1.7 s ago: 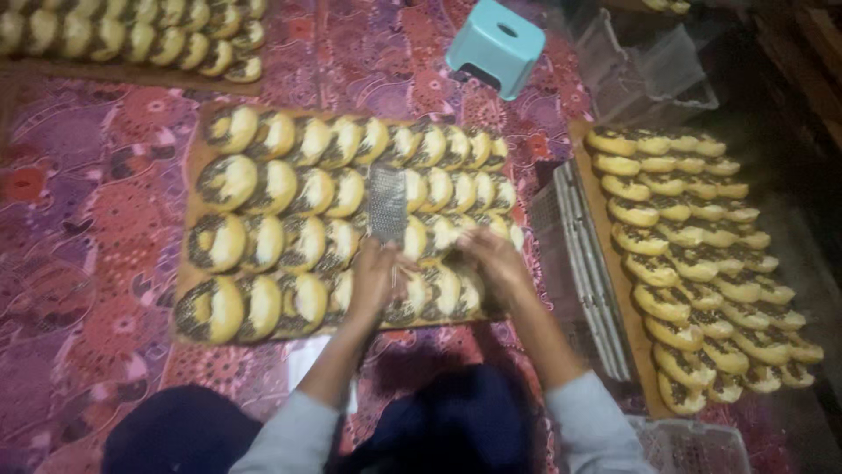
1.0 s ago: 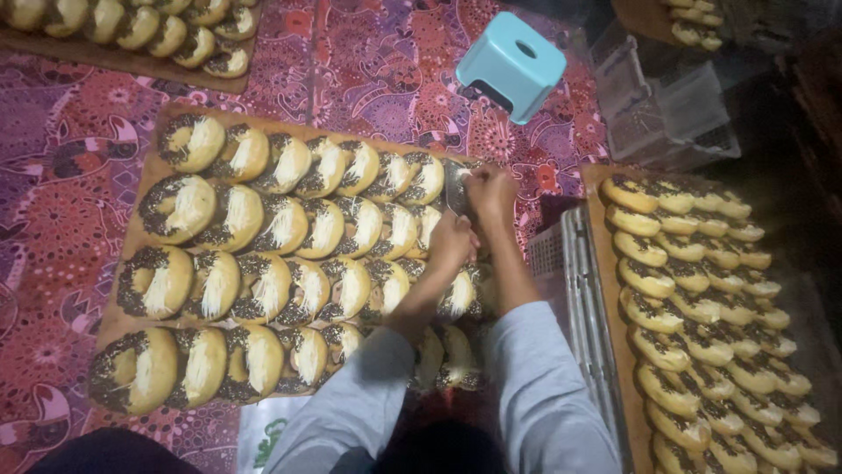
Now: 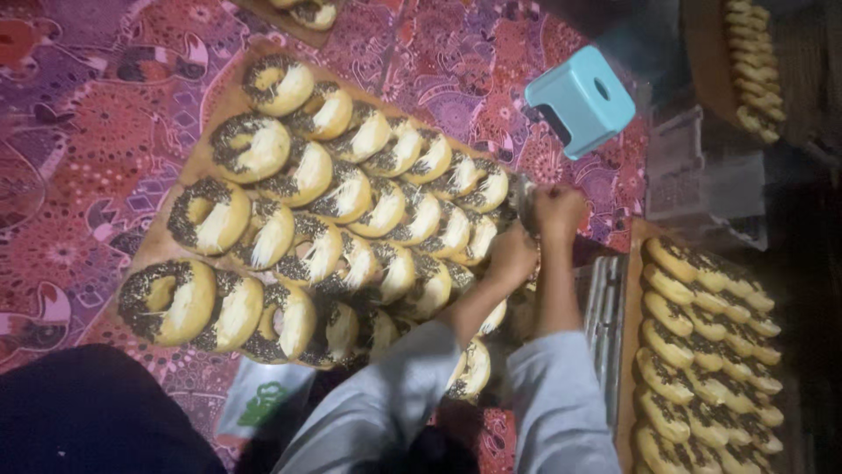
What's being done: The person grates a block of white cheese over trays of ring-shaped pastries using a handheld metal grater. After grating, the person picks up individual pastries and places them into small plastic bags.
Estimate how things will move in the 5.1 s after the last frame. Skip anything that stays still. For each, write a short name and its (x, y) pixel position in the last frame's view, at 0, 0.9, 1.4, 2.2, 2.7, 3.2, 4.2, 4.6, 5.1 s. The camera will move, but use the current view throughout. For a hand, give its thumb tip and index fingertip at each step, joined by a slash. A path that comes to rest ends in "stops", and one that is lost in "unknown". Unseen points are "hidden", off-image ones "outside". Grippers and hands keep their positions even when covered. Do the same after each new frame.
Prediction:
metal hand grater: (524, 201) (530, 206) (560, 204) (557, 208) (553, 212) (554, 208) (570, 218) (563, 217) (562, 210)
small piece of white cheese: (531, 191) (556, 197) (570, 200) (563, 201) (559, 207) (562, 211) (577, 213) (566, 210) (570, 205)
left hand: (530, 234)/(527, 223) (543, 239)/(532, 239) (567, 249)/(558, 236) (566, 251)/(561, 254) (561, 250)/(557, 244) (568, 251)/(558, 244) (576, 253)/(573, 245) (574, 243)/(567, 247) (574, 245)/(565, 245)
right hand: (544, 186)/(549, 195) (546, 191)/(548, 193) (583, 211)/(584, 214) (574, 206)/(577, 202) (569, 206)/(572, 206) (567, 203)/(568, 209) (583, 220)/(584, 215) (573, 212)/(576, 208) (577, 208)/(578, 203)

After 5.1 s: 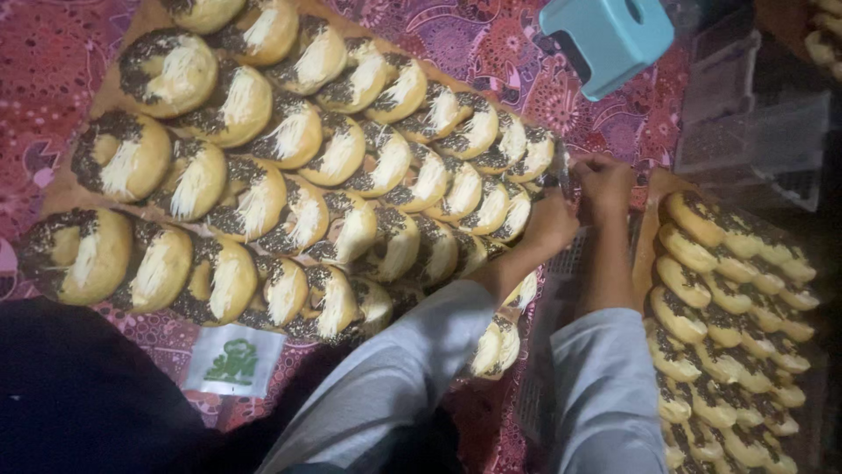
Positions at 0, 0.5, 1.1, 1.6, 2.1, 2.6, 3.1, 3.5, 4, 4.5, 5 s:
small piece of white cheese: (570, 163) (573, 161) hidden hidden hidden (570, 147) (552, 156) (565, 143) (560, 164) (562, 165) (560, 158)
left hand: (570, 209)/(561, 208) (571, 211)/(568, 202) (580, 217)/(571, 205) (594, 210)/(576, 196) (580, 212)/(573, 200) (582, 204)/(565, 196) (543, 208)/(543, 199) (550, 201)/(543, 193) (550, 205)/(548, 209) stops
right hand: (577, 167)/(578, 161) (576, 164)/(575, 155) (584, 172)/(582, 169) (596, 157)/(595, 158) (583, 163)/(579, 160) (580, 163)/(580, 146) (560, 159)/(561, 148) (572, 142)/(573, 134) (563, 168)/(568, 157) (563, 164)/(563, 160) (565, 156)/(565, 147)

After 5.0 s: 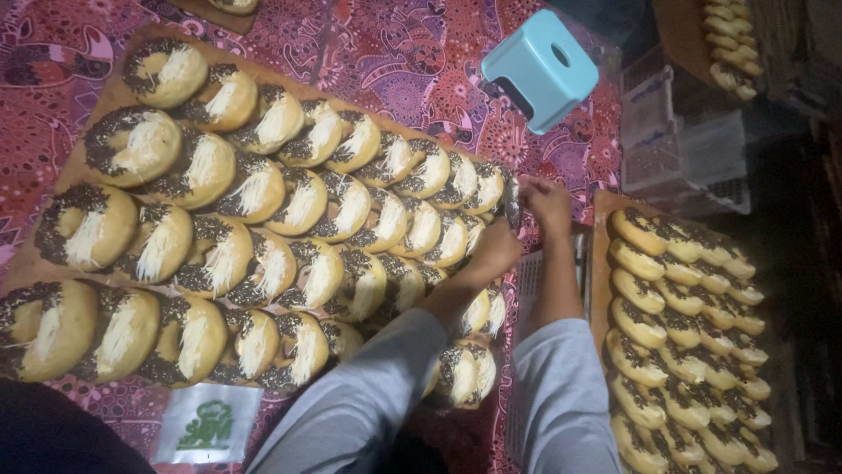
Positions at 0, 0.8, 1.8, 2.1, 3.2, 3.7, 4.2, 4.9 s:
metal hand grater: (512, 201) (519, 218) (539, 200) (533, 197) outside outside hidden hidden
left hand: (512, 236)/(510, 234) (513, 260)/(512, 273) (511, 238)/(512, 249) (506, 239)/(512, 246) outside outside outside outside
right hand: (523, 186)/(522, 178) (521, 191)/(521, 185) (522, 196)/(523, 188) (516, 196)/(519, 192) (250, 189)/(253, 182) outside outside outside

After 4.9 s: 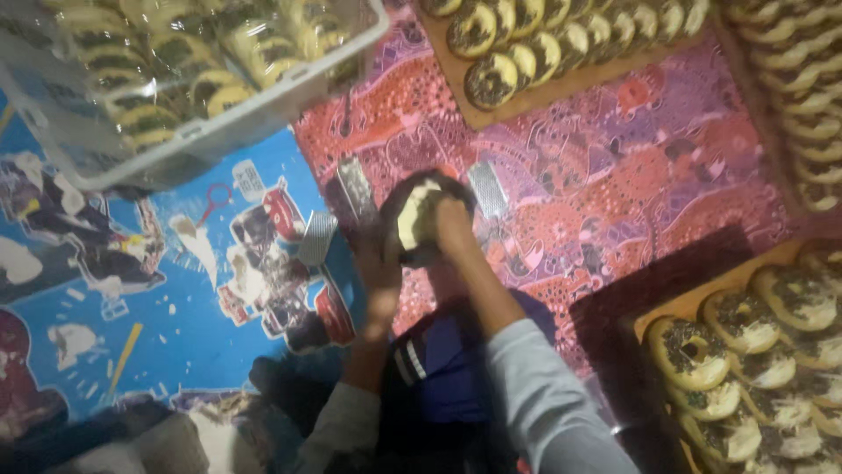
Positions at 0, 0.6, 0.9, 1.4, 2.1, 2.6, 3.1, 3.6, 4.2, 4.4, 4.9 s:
metal hand grater: (355, 187) (409, 177) (600, 322) outside outside outside outside outside outside outside outside
small piece of white cheese: hidden hidden (504, 239) outside outside outside outside outside outside outside outside
left hand: (392, 234)/(379, 229) (416, 218)/(403, 232) (444, 201)/(434, 218) outside outside outside outside outside outside outside outside
right hand: (419, 215)/(427, 208) (435, 218)/(442, 205) (509, 244)/(508, 229) outside outside outside outside outside outside outside outside

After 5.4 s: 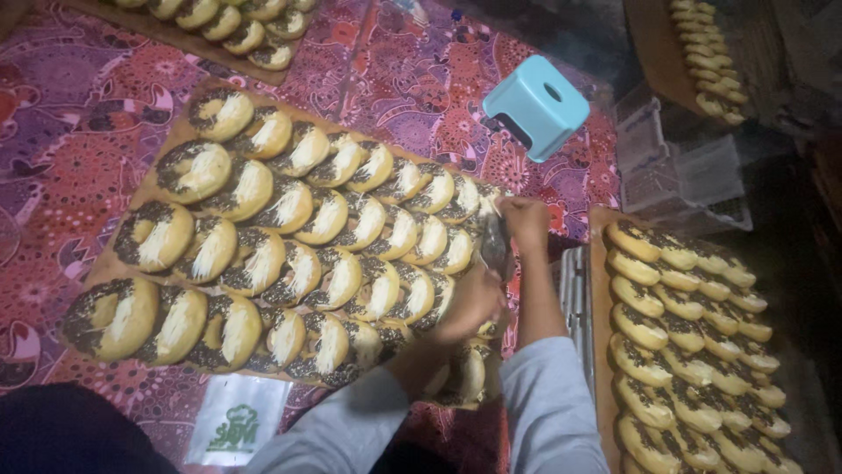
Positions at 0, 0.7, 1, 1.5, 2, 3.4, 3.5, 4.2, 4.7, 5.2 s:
metal hand grater: (492, 237) (515, 219) (511, 215) (530, 248) (531, 276) (500, 211) (496, 209) (491, 211) (321, 360) outside
small piece of white cheese: (496, 201) (522, 213) (519, 215) (528, 222) (530, 262) (508, 200) (506, 198) (505, 196) (526, 182) hidden
left hand: (495, 286)/(496, 280) (522, 248)/(521, 243) (516, 252)/(517, 249) (529, 304)/(526, 291) (527, 310)/(527, 314) (508, 249)/(509, 244) (510, 249)/(509, 245) (505, 255)/(505, 248) (329, 381)/(336, 381) outside
right hand: (501, 201)/(504, 201) (525, 211)/(530, 209) (520, 215)/(523, 212) (537, 213)/(537, 216) (537, 260)/(536, 255) (510, 200)/(511, 193) (507, 195)/(508, 189) (504, 195)/(510, 189) (519, 180)/(510, 175) (58, 397)/(50, 393)

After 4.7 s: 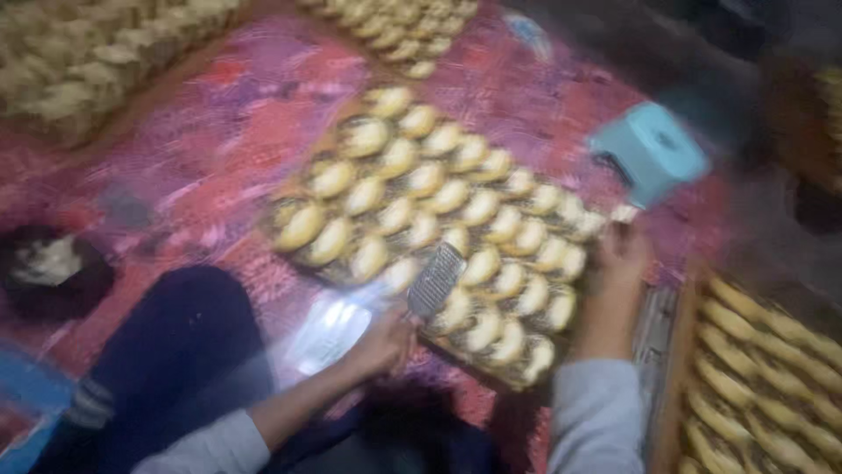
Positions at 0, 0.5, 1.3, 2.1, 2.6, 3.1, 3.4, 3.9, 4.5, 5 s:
metal hand grater: (435, 279) (183, 278) (95, 253) (160, 209) (166, 217) (127, 206) (34, 213) outside outside hidden
metal hand grater: (128, 211) (128, 211) (128, 211) (128, 211) (139, 203) (113, 201) (24, 208) outside outside hidden
black plastic bag of cheese: (53, 271) (53, 271) (34, 285) (41, 268) outside outside (13, 225) (13, 225) (13, 225) hidden
stack of small clear plastic bags with green logo: (329, 332) (329, 332) (329, 332) (329, 332) (329, 332) (329, 332) (329, 332) (329, 332) (348, 285) (338, 266)
left hand: (418, 320)/(421, 325) (174, 339)/(191, 326) (12, 305)/outside outside outside outside outside (160, 210)/(150, 190) (327, 285)/(328, 273) (318, 271)/(321, 262)
right hand: (616, 211)/(608, 206) (246, 261)/(239, 260) (67, 237)/(71, 240) (159, 238)/(180, 222) (181, 227)/(194, 218) (133, 224)/(152, 217) (45, 241)/(70, 234) (201, 391)/(226, 357) (341, 312)/(353, 305) (427, 339)/(451, 332)

